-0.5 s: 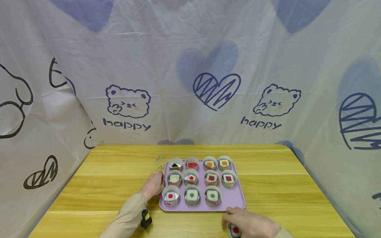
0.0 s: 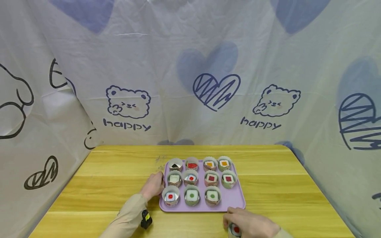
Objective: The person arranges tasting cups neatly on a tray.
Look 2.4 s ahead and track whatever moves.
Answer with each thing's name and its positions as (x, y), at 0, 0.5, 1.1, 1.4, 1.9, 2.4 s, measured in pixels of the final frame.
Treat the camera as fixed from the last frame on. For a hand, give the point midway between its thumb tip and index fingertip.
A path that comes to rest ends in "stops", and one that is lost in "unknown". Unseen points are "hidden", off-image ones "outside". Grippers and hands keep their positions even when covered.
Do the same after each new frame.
tasting cup with red-topped sushi: (236, 230) (236, 223) (236, 208) (235, 201) (233, 197) (232, 196)
right hand: (224, 231) (229, 221) (230, 206) (229, 199) (225, 192) (226, 190)

